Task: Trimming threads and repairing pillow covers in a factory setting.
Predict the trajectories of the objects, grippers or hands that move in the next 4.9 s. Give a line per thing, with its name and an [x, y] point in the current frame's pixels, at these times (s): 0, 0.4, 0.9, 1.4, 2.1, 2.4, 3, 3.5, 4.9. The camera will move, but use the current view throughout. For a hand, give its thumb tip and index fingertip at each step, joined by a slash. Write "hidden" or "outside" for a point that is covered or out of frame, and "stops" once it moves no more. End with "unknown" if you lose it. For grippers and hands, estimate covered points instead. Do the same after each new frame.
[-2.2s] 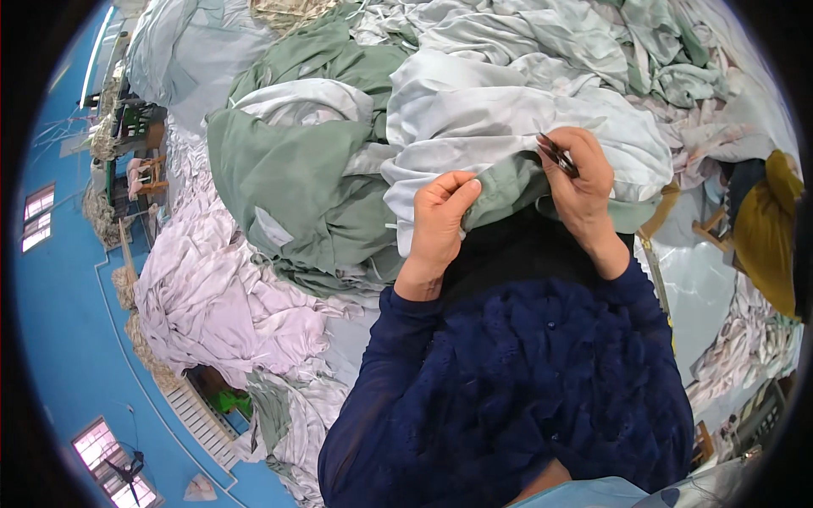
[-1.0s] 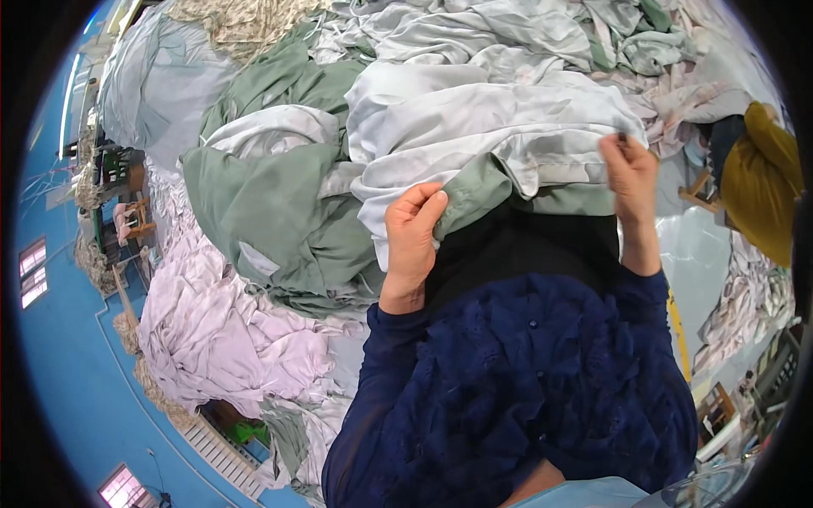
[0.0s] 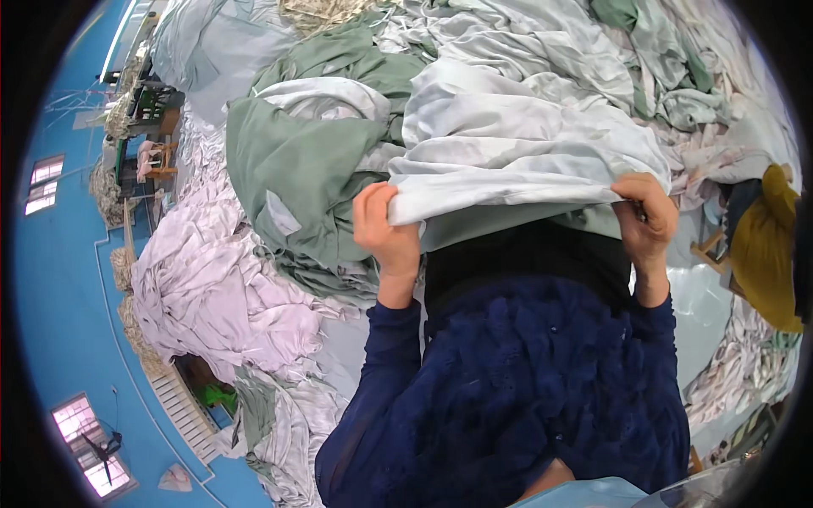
small black thread snips: [639, 211] [658, 203] [637, 197] [631, 197] [612, 232] [579, 214] [619, 189] [705, 213] [614, 210]
white and green pillow cover: [521, 152] [520, 155] [529, 153] [526, 154] [537, 155] stops
left hand: [401, 201]/[396, 188] [371, 217]/[372, 204] [380, 195]/[386, 190] [489, 217]/[493, 208] [545, 202]/[547, 205] [549, 210]/[556, 205] [546, 209]/[552, 200] [544, 207]/[549, 201] [553, 212]/[555, 205]
right hand: [617, 197]/[616, 187] [645, 192]/[644, 184] [629, 190]/[627, 180] [621, 193]/[621, 183] [604, 232]/[609, 214] [565, 214]/[565, 191] [595, 186]/[592, 191] [694, 200]/[687, 199] [599, 207]/[606, 203]

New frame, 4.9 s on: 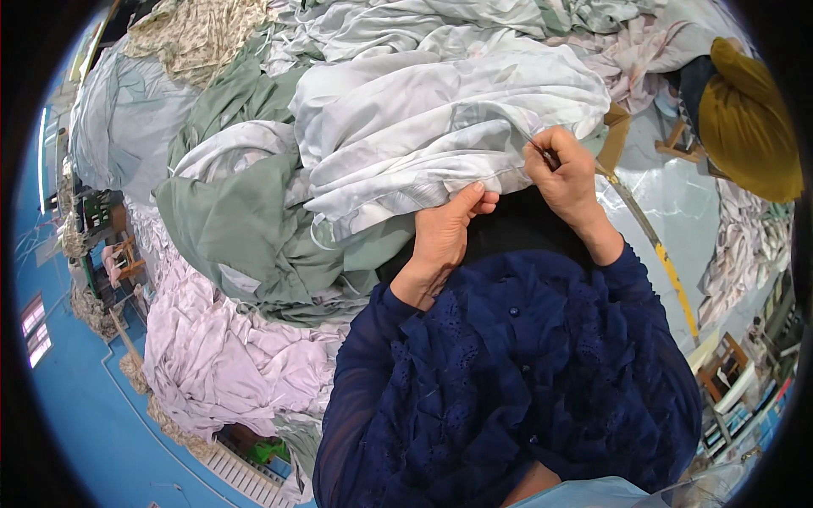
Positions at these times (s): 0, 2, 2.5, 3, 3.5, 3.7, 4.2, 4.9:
small black thread snips: [546, 155] [672, 135] [615, 141] [549, 122] [548, 135] [546, 138] [547, 144] [541, 154]
left hand: [478, 183]/[479, 173] [448, 196]/[452, 193] [417, 197]/[423, 198] [516, 198]/[522, 198] [523, 152]/[517, 151] [513, 156]/[509, 161] [507, 164]/[503, 161] [477, 155]/[484, 159]
right hand: [529, 157]/[535, 151] [664, 134]/[663, 127] [595, 128]/[597, 119] [533, 130]/[538, 128] [530, 146]/[534, 152] [528, 152]/[529, 156] [530, 154]/[529, 161] [524, 164]/[524, 164]

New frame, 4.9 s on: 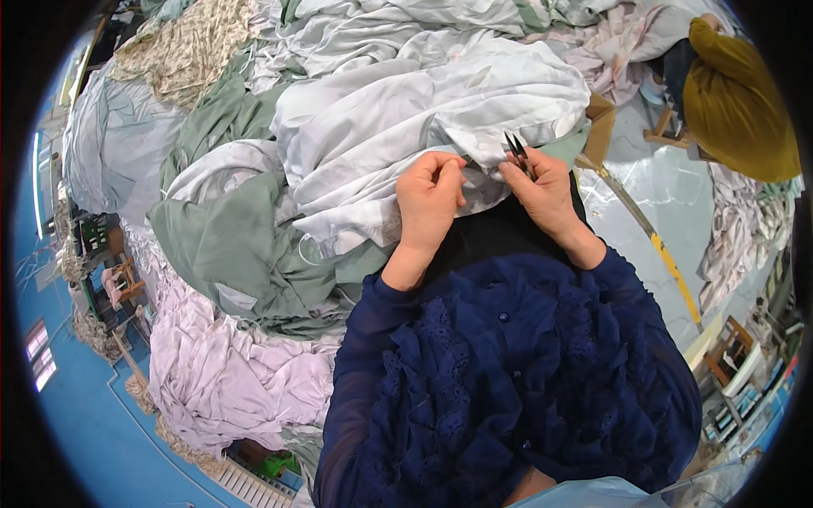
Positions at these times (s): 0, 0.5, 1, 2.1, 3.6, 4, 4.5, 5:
small black thread snips: [520, 156] [515, 180] [507, 171] [501, 169] [516, 165] [540, 172] [510, 196] [506, 184]
left hand: [454, 163]/[462, 166] [474, 176]/[467, 159] [471, 179]/[469, 179] [468, 179]/[467, 183] [473, 188]/[474, 192] [497, 185]/[493, 191] [492, 191]/[491, 197] [492, 197]/[490, 203]
right hand: [503, 168]/[503, 167] [500, 185]/[502, 181] [490, 181]/[494, 189] [486, 180]/[489, 184] [498, 178]/[499, 183] [544, 172]/[525, 177] [518, 178]/[499, 201] [513, 167]/[495, 190]

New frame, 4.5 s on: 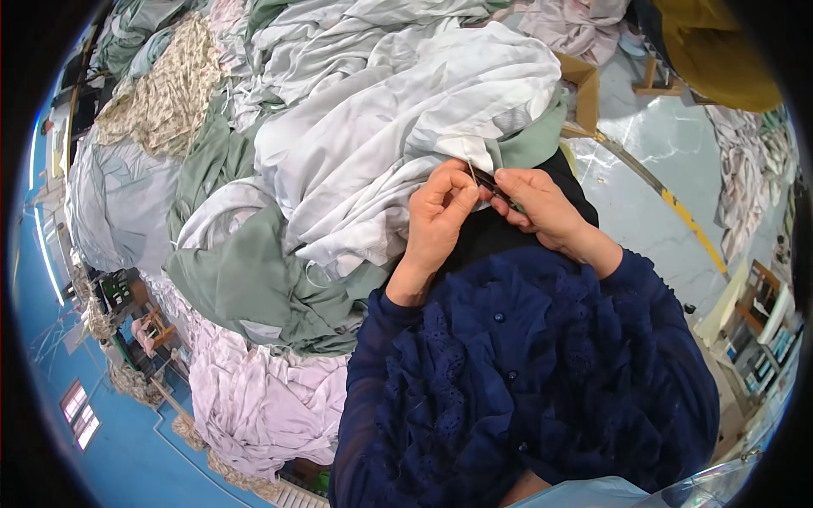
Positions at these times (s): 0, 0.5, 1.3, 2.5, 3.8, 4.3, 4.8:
small black thread snips: [495, 189] [488, 178] [480, 173] [479, 173] [531, 120] [425, 126] [307, 162]
white and green pillow cover: [404, 135] [403, 135] [399, 140] [399, 141] [403, 143] [367, 152] [293, 195]
left hand: [476, 189]/[476, 195] [476, 195]/[476, 201] [470, 199]/[468, 203] [472, 200]/[469, 202] [492, 159]/[467, 141] [347, 192]/[347, 185] [215, 258]/[209, 249]
right hand: [500, 170]/[486, 197] [492, 159]/[479, 186] [487, 163]/[476, 181] [488, 164]/[479, 183] [521, 119]/[507, 93] [426, 167]/[380, 131] [298, 215]/[249, 175]

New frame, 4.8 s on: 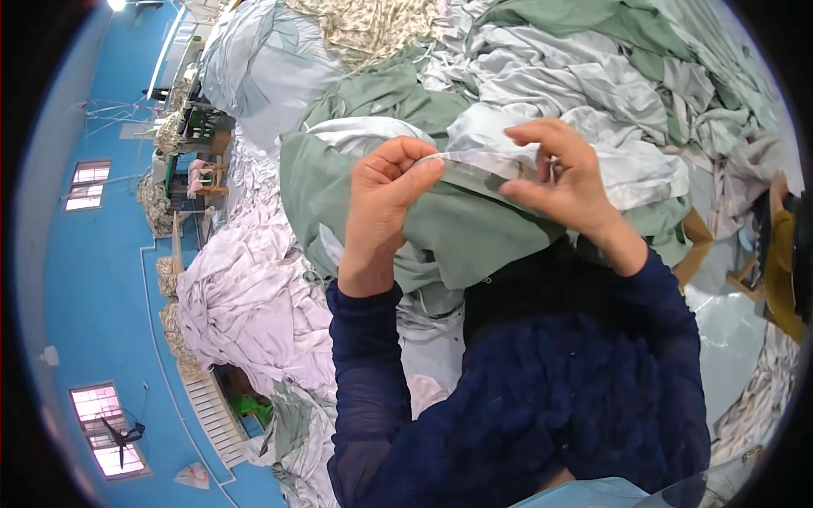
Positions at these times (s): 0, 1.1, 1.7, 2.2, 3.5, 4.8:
small black thread snips: [554, 166] [598, 189] [566, 191] [545, 187] [538, 191] [551, 195]
white and green pillow cover: [533, 178] [556, 174] [555, 164] [554, 166] [551, 168] [559, 170]
left hand: [438, 163]/[437, 154] [495, 215]/[491, 203] [520, 187]/[523, 180] [521, 190]/[527, 185] [526, 194]/[530, 187] [525, 190]/[532, 190]
right hand: [514, 191]/[510, 138] [604, 187]/[593, 172] [555, 194]/[548, 172] [539, 190]/[540, 182] [550, 192]/[549, 179] [555, 202]/[552, 184]

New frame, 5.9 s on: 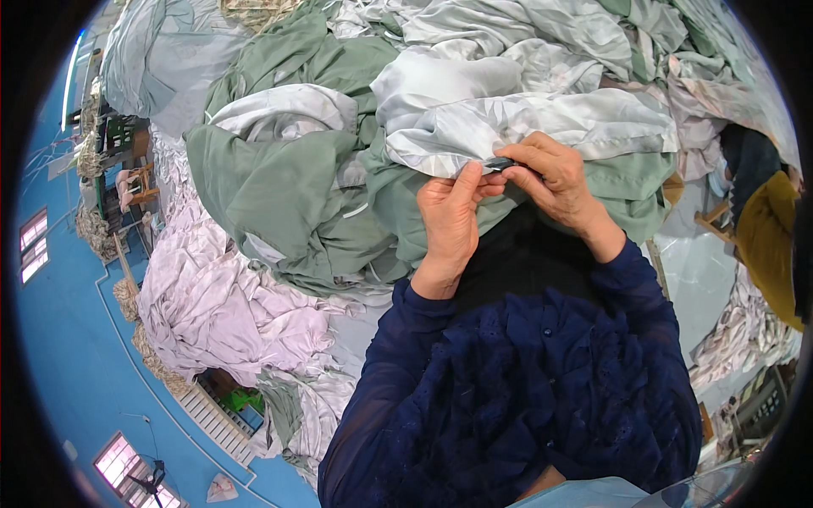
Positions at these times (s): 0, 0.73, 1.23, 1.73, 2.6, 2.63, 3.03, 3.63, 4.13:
small black thread snips: [500, 164] [501, 163] [501, 163] [502, 166] [503, 168] [501, 167] [516, 163] [484, 162] [527, 148]
right hand: [511, 170]/[504, 150] [512, 169]/[504, 151] [511, 170]/[504, 151] [513, 172]/[504, 155] [494, 179]/[492, 149] [495, 176]/[492, 149] [499, 170]/[499, 152] [476, 162]/[479, 157] [500, 143]/[503, 138]

